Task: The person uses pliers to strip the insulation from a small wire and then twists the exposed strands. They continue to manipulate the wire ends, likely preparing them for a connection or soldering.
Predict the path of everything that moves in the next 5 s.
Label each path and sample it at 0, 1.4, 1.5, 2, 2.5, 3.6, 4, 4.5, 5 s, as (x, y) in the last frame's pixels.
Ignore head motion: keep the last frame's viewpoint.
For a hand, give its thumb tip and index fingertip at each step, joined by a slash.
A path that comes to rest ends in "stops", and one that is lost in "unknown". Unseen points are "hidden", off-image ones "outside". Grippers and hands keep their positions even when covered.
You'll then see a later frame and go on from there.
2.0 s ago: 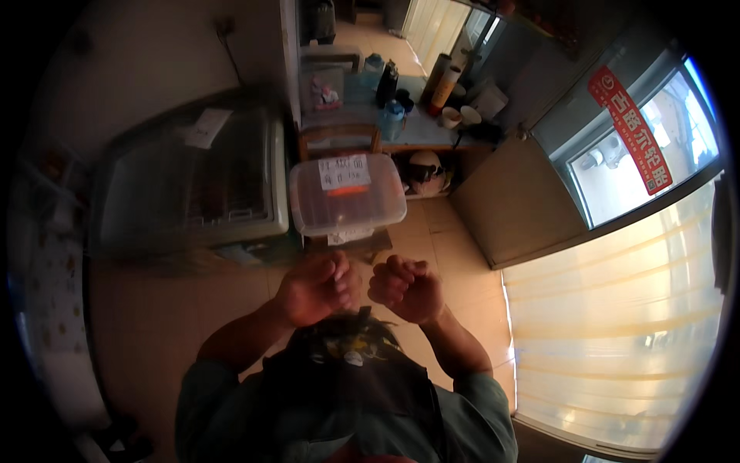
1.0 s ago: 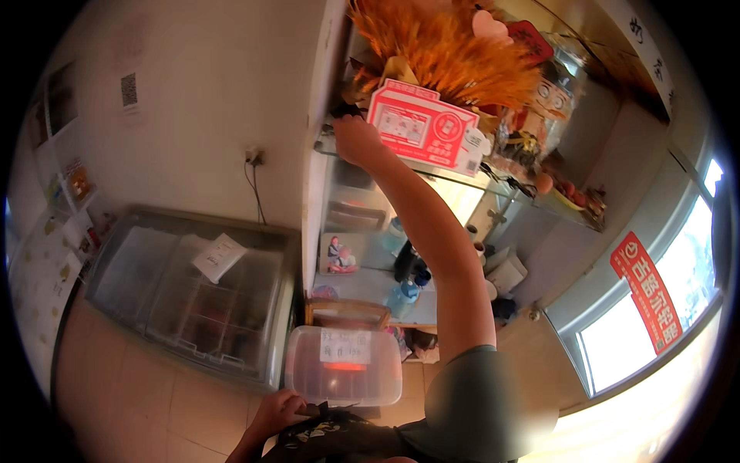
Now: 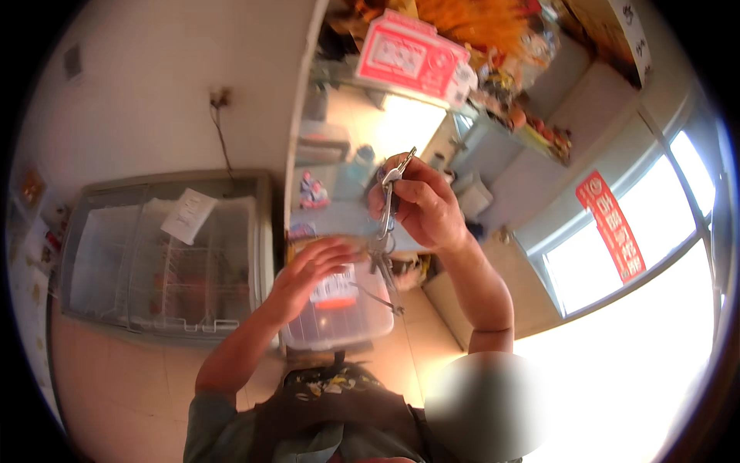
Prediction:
bunch of keys with small metal clippers: (385, 226) (470, 377) (481, 377) (505, 374) (503, 379) (504, 376) stops
left hand: (315, 262)/(340, 239) (474, 351)/(472, 350) (483, 350)/(481, 351) (502, 361)/(496, 373) (501, 373)/(494, 385) (504, 377)/(495, 384) (503, 376)/(495, 383) (503, 371)/(497, 381) (498, 373)/(509, 365)
right hand: (400, 183)/(384, 171) (470, 366)/(467, 362) (483, 365)/(475, 366) (513, 375)/(498, 380) (509, 381)/(496, 392) (511, 380)/(497, 394) (510, 378)/(496, 393) (513, 377)/(499, 387) (506, 377)/(496, 382)

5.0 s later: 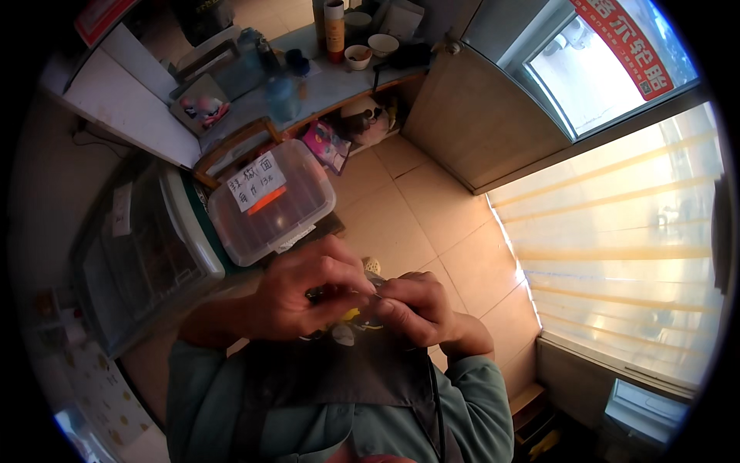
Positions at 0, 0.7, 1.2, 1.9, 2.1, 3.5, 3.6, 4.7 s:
bunch of keys with small metal clippers: (377, 291) (378, 283) (364, 303) (371, 290) (368, 288) (368, 300) (368, 300) (408, 289)
left hand: (358, 299)/(366, 287) (340, 257)/(366, 258) (319, 300)/(326, 284) (352, 286)/(347, 271) (351, 293)/(339, 288) (355, 303)/(345, 301) (355, 303)/(345, 301) (341, 301)/(342, 305)
right hand: (379, 307)/(365, 314) (386, 290)/(363, 309) (371, 311)/(356, 312) (381, 302)/(369, 292) (380, 298)/(368, 291) (374, 309)/(370, 305) (374, 309)/(370, 305) (366, 317)/(364, 300)

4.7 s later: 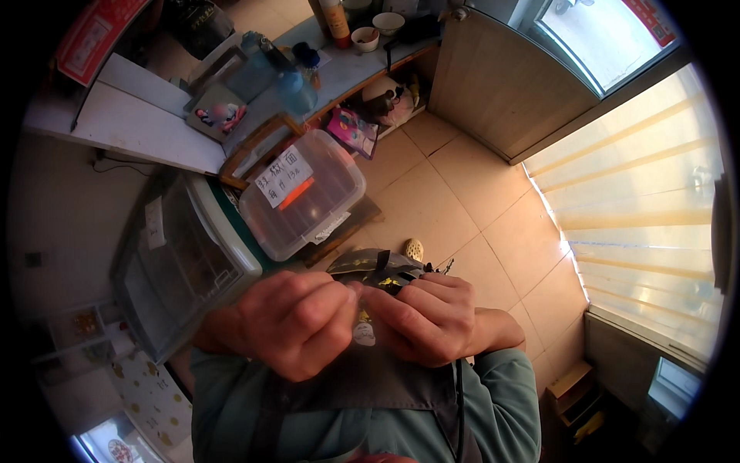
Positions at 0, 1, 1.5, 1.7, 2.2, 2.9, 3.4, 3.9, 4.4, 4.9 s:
bunch of keys with small metal clippers: (425, 272) (436, 282) (393, 283) (389, 280) (394, 270) (381, 289) (380, 291) (389, 256) (391, 260) (393, 262)
left hand: (349, 290)/(348, 295) (350, 299)/(350, 307) (363, 284)/(366, 262) (365, 277)/(364, 264) (344, 247)/(342, 251) (296, 320)/(295, 315) (298, 287)/(321, 266) (318, 255)/(348, 217) (337, 237)/(334, 222) (341, 241)/(336, 224)
right hand: (382, 305)/(374, 288) (388, 314)/(383, 299) (386, 291)/(389, 282) (385, 289)/(383, 280) (395, 277)/(388, 270) (385, 294)/(379, 288) (386, 296)/(378, 289) (387, 267)/(380, 255) (352, 252)/(354, 235) (350, 251)/(354, 231)

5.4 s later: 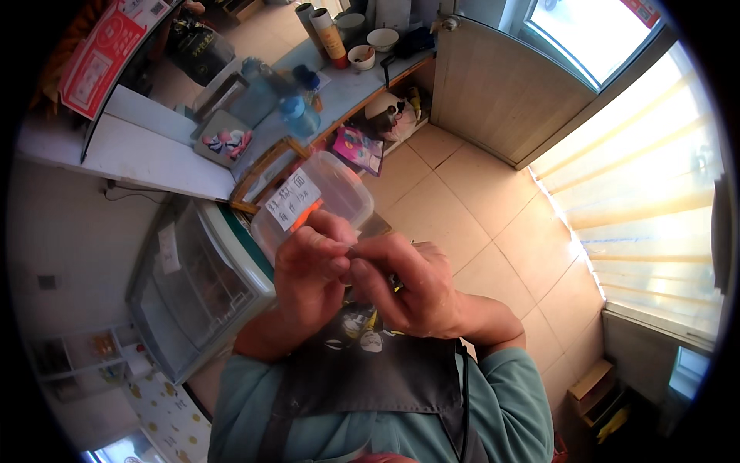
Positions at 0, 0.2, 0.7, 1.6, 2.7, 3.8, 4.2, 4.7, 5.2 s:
bunch of keys with small metal clippers: (392, 280) (393, 280) (396, 278) (392, 280) (412, 271) (527, 270) (502, 301) (456, 313) (438, 328)
left hand: (340, 267)/(335, 252) (340, 267)/(336, 252) (342, 267)/(337, 253) (347, 273)/(341, 262) (358, 288)/(353, 272) (403, 261)/(431, 285) (414, 297)/(433, 298) (403, 307)/(422, 312) (394, 322)/(418, 332)
right hand: (353, 270)/(356, 254) (355, 270)/(356, 254) (357, 267)/(356, 250) (358, 271)/(355, 255) (370, 282)/(373, 276) (487, 280)/(479, 265) (478, 286)/(480, 277) (455, 313)/(451, 307) (443, 332)/(439, 332)

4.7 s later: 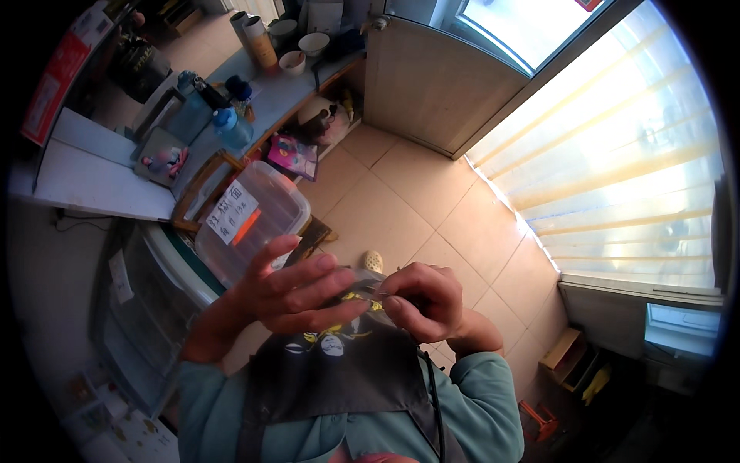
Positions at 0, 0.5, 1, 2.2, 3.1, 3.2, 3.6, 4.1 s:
bunch of keys with small metal clippers: (390, 299) (374, 316) (372, 304) (377, 327) stops
left hand: (338, 300)/(355, 302) (331, 315)/(353, 321) (326, 303)/(349, 303) (333, 326)/(356, 331) (308, 301)/(352, 324) (305, 295)/(352, 320) (323, 318)/(352, 325) (330, 332)/(347, 329)
right hand: (389, 299)/(383, 294) (378, 319)/(375, 319) (382, 303)/(372, 306) (383, 331)/(373, 333) (382, 330)/(373, 333) (383, 329)/(375, 331) (384, 330)/(371, 328) (382, 338)/(370, 335)

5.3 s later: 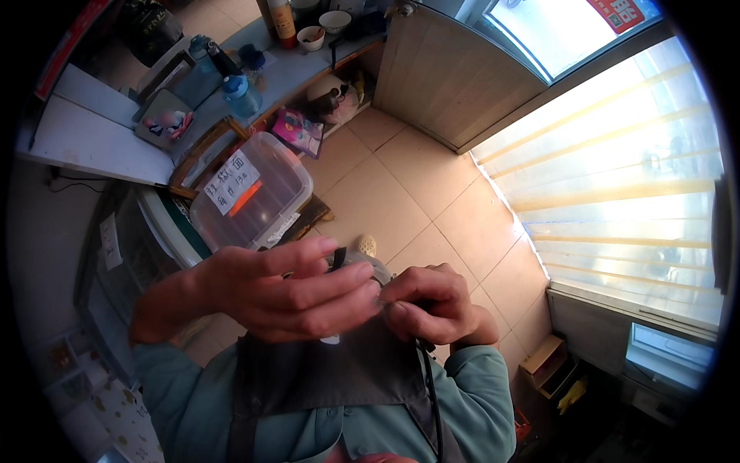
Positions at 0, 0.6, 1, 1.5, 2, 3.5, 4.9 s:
bunch of keys with small metal clippers: (390, 303) (421, 269) (403, 274) (388, 280) (390, 282) (414, 265) (404, 276)
left hand: (337, 302)/(364, 305) (317, 230)/(354, 245) (333, 283)/(359, 280) (333, 296)/(354, 285) (334, 304)/(357, 295) (339, 310)/(356, 314) (339, 305)/(342, 299)
right hand: (397, 306)/(387, 307) (395, 275)/(387, 265) (401, 271)/(393, 253) (394, 282)/(387, 271) (393, 285)/(389, 277) (385, 297)/(389, 292) (396, 272)/(392, 214)

